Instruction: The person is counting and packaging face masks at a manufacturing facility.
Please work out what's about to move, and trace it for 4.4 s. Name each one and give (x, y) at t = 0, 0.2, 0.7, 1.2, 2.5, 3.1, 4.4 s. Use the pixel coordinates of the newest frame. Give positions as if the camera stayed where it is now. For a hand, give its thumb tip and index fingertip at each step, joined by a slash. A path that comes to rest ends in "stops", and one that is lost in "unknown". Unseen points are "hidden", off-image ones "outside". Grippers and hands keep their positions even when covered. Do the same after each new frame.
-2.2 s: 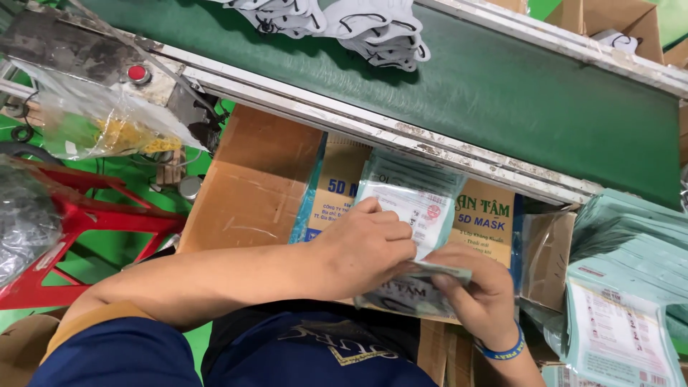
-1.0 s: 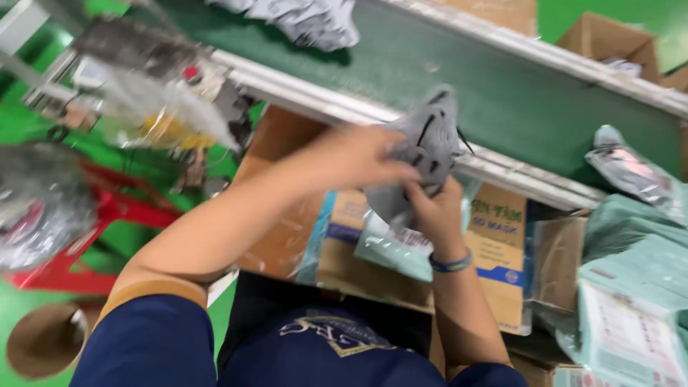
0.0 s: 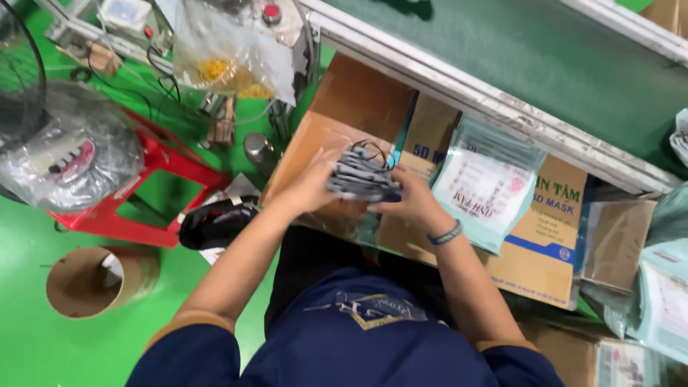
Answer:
stack of grey masks: (363, 174) (364, 185) (408, 181) (371, 192) (447, 192) (485, 214) hidden
teal printed mask pouch: (483, 193) (483, 193) (483, 193) (470, 184) (514, 190) (483, 214) outside
left hand: (349, 200)/(352, 154) (350, 207)/(357, 157) (372, 237)/(376, 167) (352, 207)/(366, 186) (431, 197)/(435, 180) (438, 230)/(452, 225) (441, 4)/outside
right hand: (375, 215)/(378, 179) (366, 218)/(374, 171) (381, 217)/(374, 201) (459, 224)/(459, 213) (443, 200)/(459, 168) (429, 251)/(446, 213) outside

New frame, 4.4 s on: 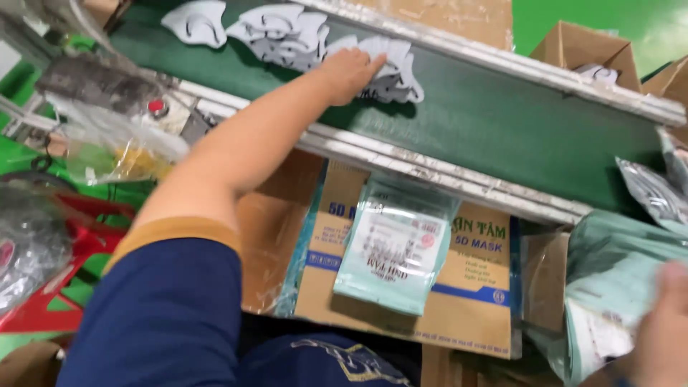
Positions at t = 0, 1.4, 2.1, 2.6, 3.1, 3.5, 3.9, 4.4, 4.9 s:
stack of grey masks: (382, 70) (264, 237) (281, 244) (298, 240) (286, 282) (362, 330) (364, 349) (342, 266) (364, 239)
teal printed mask pouch: (393, 249) (393, 249) (393, 249) (393, 249) (393, 249) (387, 238) (390, 243) (413, 251) (398, 242)
left hand: (352, 86)/(380, 58) (268, 258)/(269, 226) (281, 262)/(273, 218) (283, 264)/(282, 218) (265, 275)/(275, 247) (335, 321)/(353, 307) (354, 337)/(351, 328) (317, 259)/(335, 247) (354, 243)/(359, 229)
right hand: (593, 269)/(612, 248) (265, 258)/(290, 198) (291, 259)/(289, 230) (293, 259)/(289, 234) (358, 290)/(350, 271) (388, 289)/(391, 276) (384, 284)/(383, 265) (395, 255)/(386, 244) (349, 268)/(351, 235)

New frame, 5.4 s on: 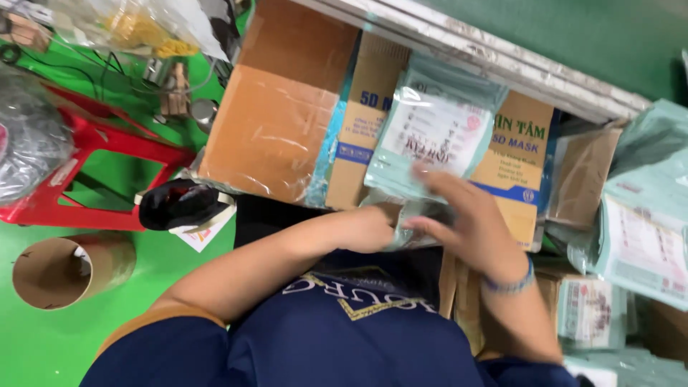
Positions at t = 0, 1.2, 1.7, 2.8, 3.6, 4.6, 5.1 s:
teal printed mask pouch: (414, 223) outside hidden hidden hidden hidden hidden
stack of grey masks: hidden outside outside (315, 144) (302, 132) (342, 145) (396, 228)
left hand: (413, 232)/(425, 219) outside (463, 18)/outside (309, 166)/(303, 122) (298, 152)/(302, 132) (319, 191)/(318, 143) (381, 228)/(387, 205)
right hand: (413, 223)/(419, 174) outside (432, 91)/(526, 6) (328, 170)/(326, 122) (348, 143)/(349, 90) (348, 182)/(346, 148) (413, 185)/(414, 174)

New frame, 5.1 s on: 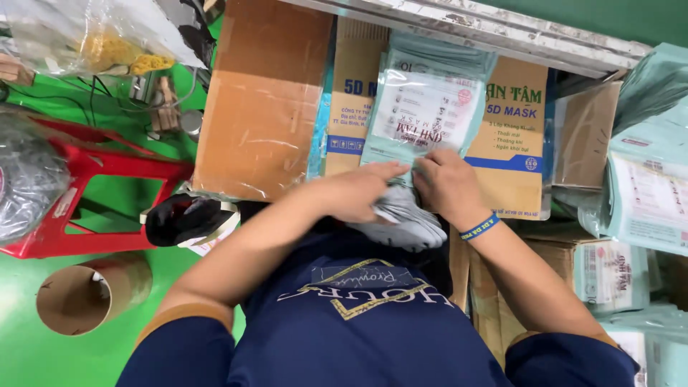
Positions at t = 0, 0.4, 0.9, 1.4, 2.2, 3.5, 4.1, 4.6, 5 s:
stack of grey masks: (403, 220) (406, 221) (411, 217) (392, 136) (414, 202) hidden hidden hidden hidden
teal printed mask pouch: (421, 124) (425, 118) (433, 119) (475, 129) (417, 199) outside hidden hidden hidden
stack of grey masks: hidden hidden hidden hidden hidden outside (416, 14) (290, 125) (299, 126)
left hand: (388, 223)/(392, 197) (385, 212)/(395, 202) (390, 204)/(398, 193) (388, 140)/(388, 126) (396, 209)/(397, 193) outside (397, 50)/outside (287, 160)/(266, 85) (306, 166)/(288, 110)
right hand: (417, 175)/(417, 163) (425, 157)/(430, 150) (424, 144)/(418, 127) (407, 142)/(416, 104) (417, 200)/(412, 183) outside (406, 66)/(419, 40) (302, 161)/(297, 99) (306, 159)/(302, 105)

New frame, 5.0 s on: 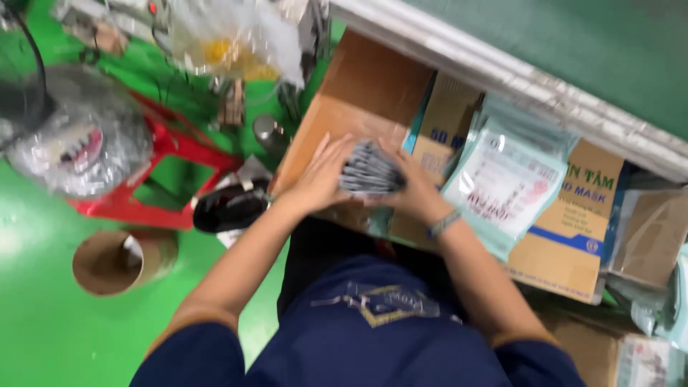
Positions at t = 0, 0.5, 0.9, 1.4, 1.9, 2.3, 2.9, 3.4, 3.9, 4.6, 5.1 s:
stack of grey masks: (371, 170) (385, 219) (437, 246) (429, 277) (434, 280) (431, 278) (463, 205) (464, 221) (455, 276) outside outside
teal printed mask pouch: (503, 190) (503, 190) (485, 179) (485, 176) (481, 177) (482, 182) (526, 218) (454, 221) (454, 273) outside outside
left hand: (361, 203)/(359, 152) (355, 237)/(364, 199) (409, 243)/(428, 209) (414, 257)/(417, 251) (420, 257)/(427, 242) (414, 260)/(425, 244) (446, 197)/(452, 186) (432, 218)/(444, 217) (441, 249)/(442, 223) outside outside
right hand: (368, 198)/(376, 152) (396, 230)/(395, 211) (456, 228)/(458, 218) (457, 210)/(461, 189) (464, 208)/(461, 189) (460, 204)/(447, 191) (452, 206)/(476, 169) (397, 259)/(397, 238) (466, 249)/(460, 243) outside (480, 118)/(543, 62)

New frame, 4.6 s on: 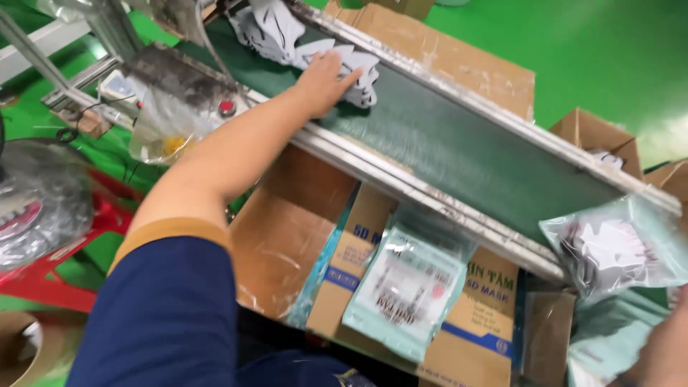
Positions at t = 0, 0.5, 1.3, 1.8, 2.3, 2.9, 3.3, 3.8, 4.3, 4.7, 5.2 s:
stack of grey masks: (346, 71) (409, 100) (309, 237) (310, 269) (349, 238) (322, 277) (354, 370) (357, 329) (361, 280) (379, 298) (362, 359)
teal printed mask pouch: (404, 292) (404, 292) (404, 292) (404, 292) (404, 292) (402, 266) (397, 263) (399, 285) (396, 288) (361, 293) (358, 353)
left hand: (332, 97)/(364, 67) (392, 119)/(397, 95) (292, 256)/(302, 202) (297, 268)/(306, 239) (295, 281)/(306, 215) (306, 285)/(318, 251) (337, 356)/(344, 348) (326, 315)/(346, 308) (357, 277)/(364, 264) (354, 302)/(373, 291) (356, 339)/(357, 341)
right hand: (684, 281)/(676, 275) (399, 216)/(444, 180) (313, 267)/(328, 205) (326, 273)/(331, 247) (325, 268)/(323, 252) (389, 323)/(390, 309) (382, 314)/(387, 310) (395, 302)/(381, 294) (367, 298)/(376, 268) (340, 322)/(341, 295) (366, 316)/(364, 312)

